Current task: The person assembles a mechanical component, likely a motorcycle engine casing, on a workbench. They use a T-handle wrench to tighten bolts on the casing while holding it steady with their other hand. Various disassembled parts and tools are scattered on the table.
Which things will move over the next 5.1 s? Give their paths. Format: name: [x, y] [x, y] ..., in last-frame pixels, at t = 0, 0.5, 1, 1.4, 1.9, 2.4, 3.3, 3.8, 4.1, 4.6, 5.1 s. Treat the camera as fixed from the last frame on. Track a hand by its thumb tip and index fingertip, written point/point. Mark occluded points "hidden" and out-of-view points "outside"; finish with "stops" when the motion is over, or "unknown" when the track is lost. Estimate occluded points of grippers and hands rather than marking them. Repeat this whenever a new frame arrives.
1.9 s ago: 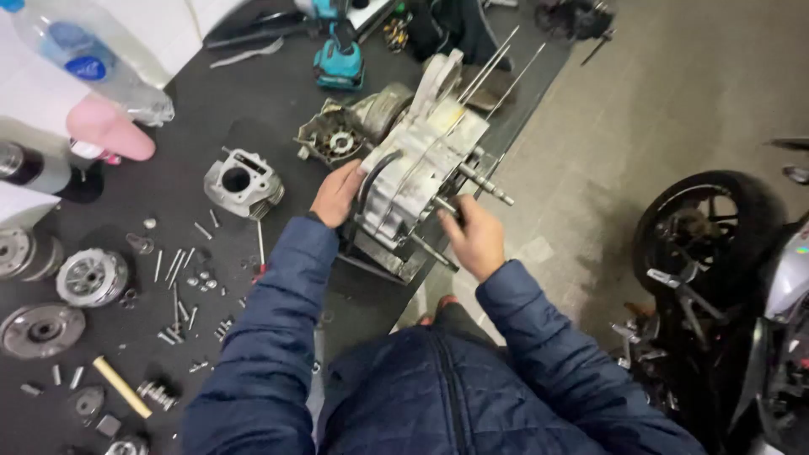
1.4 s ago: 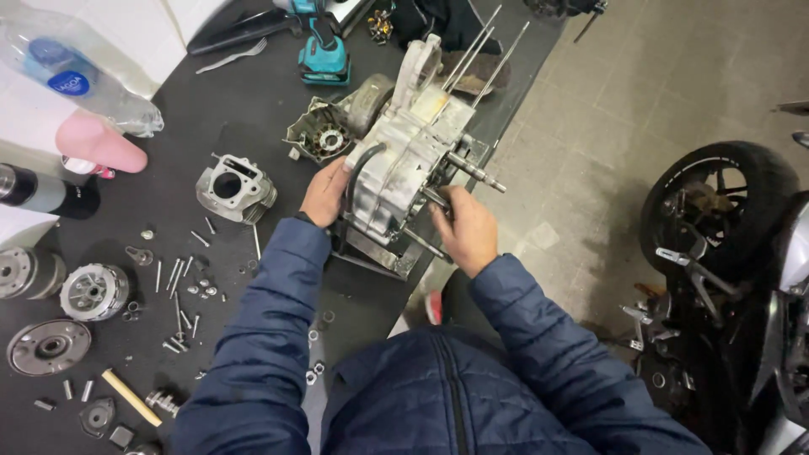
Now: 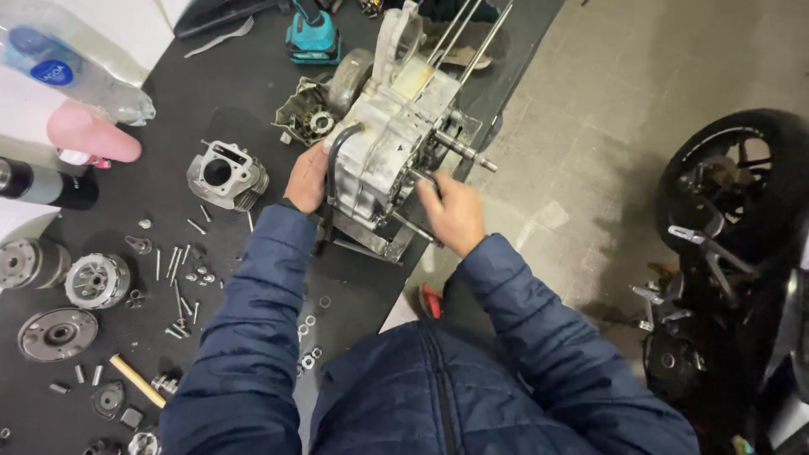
red T-handle wrench: [250, 221] [250, 221] [250, 221] [250, 221] [250, 221] [250, 221] [324, 315] [458, 212] [437, 198] [430, 226] [468, 174]
left hand: [328, 148]/[348, 143] [327, 150]/[347, 142] [326, 148]/[347, 148] [327, 147]/[347, 145] [327, 149]/[345, 141] [262, 245]/[259, 238] [330, 347]/[318, 320] [315, 156]/[314, 126] [328, 154]/[339, 138] [335, 158]/[346, 146] [336, 156]/[344, 144]
right hand: [428, 177]/[429, 196] [416, 187]/[428, 181] [435, 178]/[427, 196] [422, 190]/[431, 181] [430, 176]/[431, 200] [497, 225]/[478, 249] [397, 353]/[376, 311] [443, 216]/[446, 194] [430, 207]/[431, 185] [420, 193]/[423, 181] [436, 173]/[431, 187]

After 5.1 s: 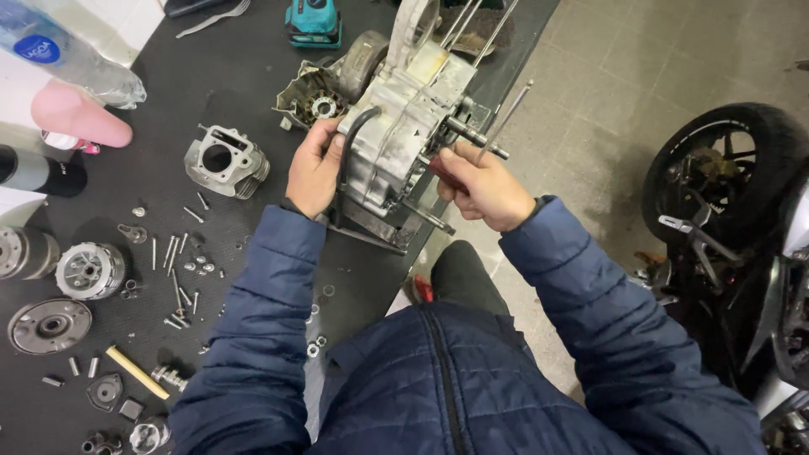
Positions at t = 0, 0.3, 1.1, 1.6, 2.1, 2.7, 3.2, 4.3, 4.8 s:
red T-handle wrench: [480, 152] [489, 143] [487, 142] [396, 287] [309, 331] hidden hidden hidden hidden
left hand: [344, 135]/[351, 123] [342, 136]/[350, 123] [342, 137]/[349, 124] [344, 139]/[352, 126] [328, 136]/[334, 133] [330, 131]/[331, 122] [326, 128]/[327, 117] [329, 125]/[335, 117] [331, 129]/[335, 119]
right hand: [447, 151]/[441, 167] [445, 154]/[438, 170] [437, 163]/[434, 170] [409, 303]/[410, 287] [373, 315]/[357, 277] [422, 175]/[439, 164] [417, 167]/[432, 161] [441, 154]/[429, 187] [430, 167]/[443, 169]

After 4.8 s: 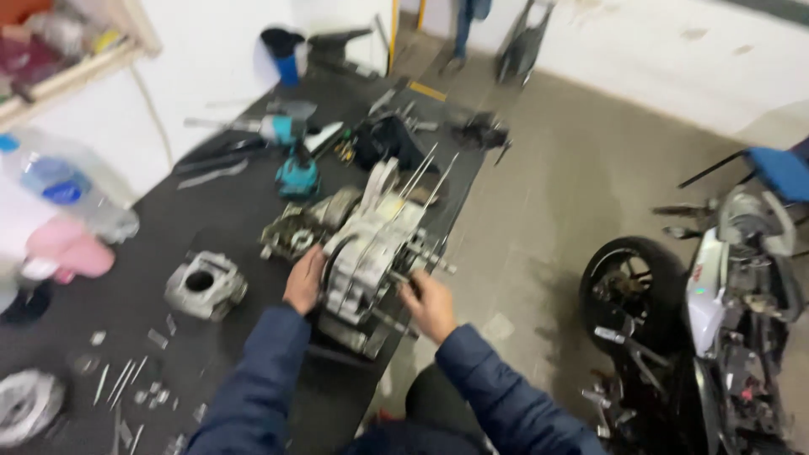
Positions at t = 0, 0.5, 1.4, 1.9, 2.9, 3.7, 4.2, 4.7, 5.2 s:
left hand: [319, 258]/[321, 251] [322, 256]/[325, 265] [324, 256]/[327, 267] [323, 256]/[328, 264] [322, 260]/[328, 269] [321, 261]/[327, 269] [263, 289]/[266, 286] outside [239, 451]/[211, 446]
right hand: [402, 285]/[413, 287] [408, 275]/[401, 296] [399, 289]/[406, 278] [418, 295]/[407, 313] [419, 284]/[411, 306] [414, 279]/[409, 316] [440, 325]/[433, 325] [453, 348]/[447, 357] [445, 351]/[441, 359]

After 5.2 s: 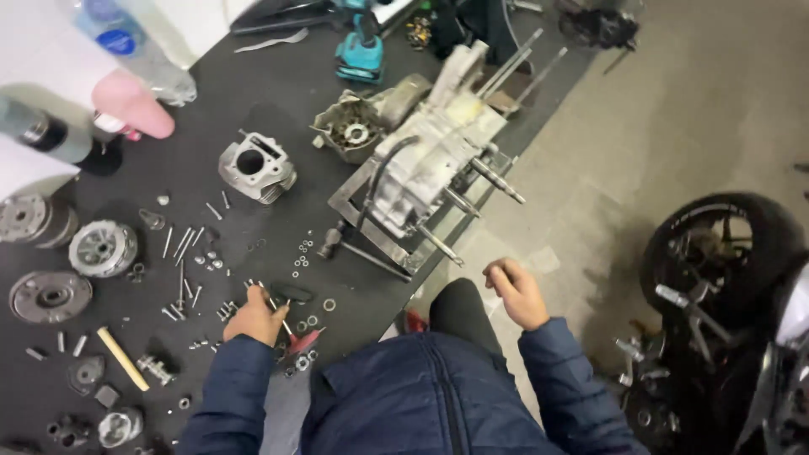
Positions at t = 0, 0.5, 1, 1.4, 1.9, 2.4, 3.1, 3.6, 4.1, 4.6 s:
red T-handle wrench: [289, 330] [280, 324] [449, 314] [515, 222] [482, 221] [481, 195] [468, 235] [464, 245] [534, 176] [468, 245]
left hand: [286, 307]/[263, 298] [266, 300]/[246, 283] [427, 280]/[419, 248] [423, 206]/[393, 127] [430, 209]/[401, 133] stops
right hand: [495, 267]/[487, 273] [496, 269]/[489, 271] [429, 325]/[417, 325] [484, 220]/[494, 208] [468, 212]/[477, 193] [467, 190]/[466, 205] [457, 206]/[468, 195] [458, 207]/[470, 199] [478, 178]/[454, 206] [470, 205]/[468, 183]

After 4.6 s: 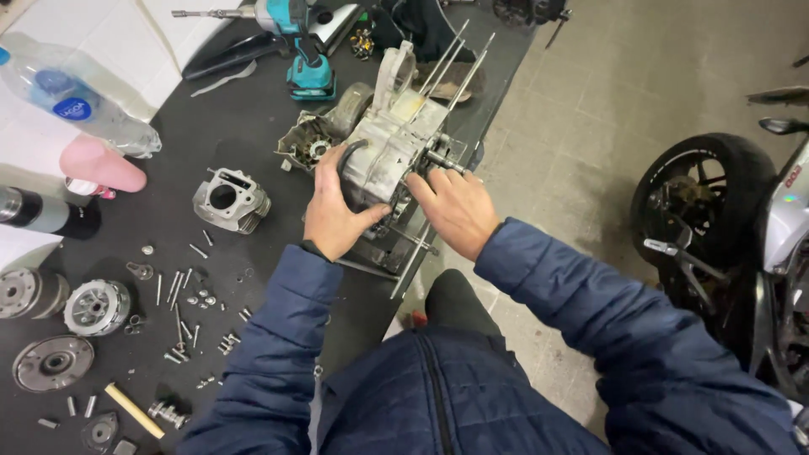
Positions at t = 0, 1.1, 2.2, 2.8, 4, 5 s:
red T-handle wrench: [420, 240] [419, 244] [425, 206] [416, 240] [421, 233] [415, 227]
right hand: [423, 204]/[416, 184] [412, 195]/[423, 190] [413, 201]/[420, 202] [414, 200]/[416, 213] [420, 213]/[415, 194] [416, 207]/[419, 195]

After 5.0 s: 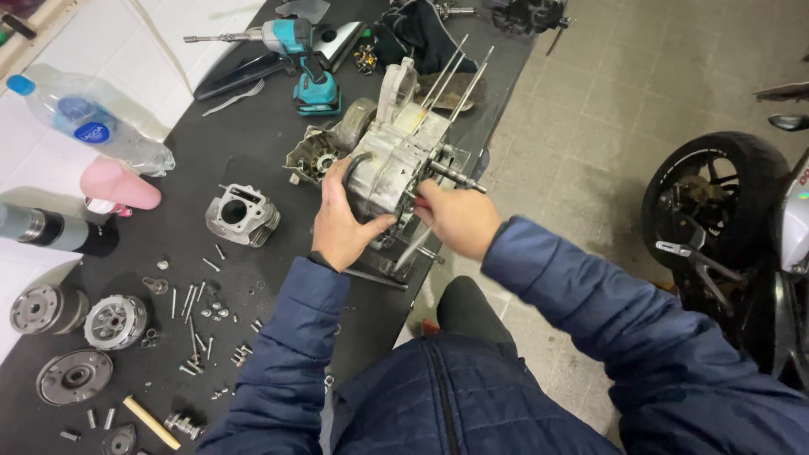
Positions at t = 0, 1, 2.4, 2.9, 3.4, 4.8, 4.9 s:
red T-handle wrench: [421, 230] [465, 170] [465, 177] [421, 233] [426, 206] [327, 299] [327, 299]
left hand: [393, 219]/[347, 158] [391, 219]/[347, 158] [387, 222]/[338, 161] [387, 221]/[338, 159] [385, 223]/[336, 160] [329, 189]/[334, 187] [337, 183]/[341, 188]
right hand: [421, 210]/[424, 198] [415, 200]/[417, 211] [412, 202]/[402, 219] [410, 215]/[418, 202] [408, 219]/[414, 206] [438, 206]/[436, 231] [439, 202]/[433, 232]

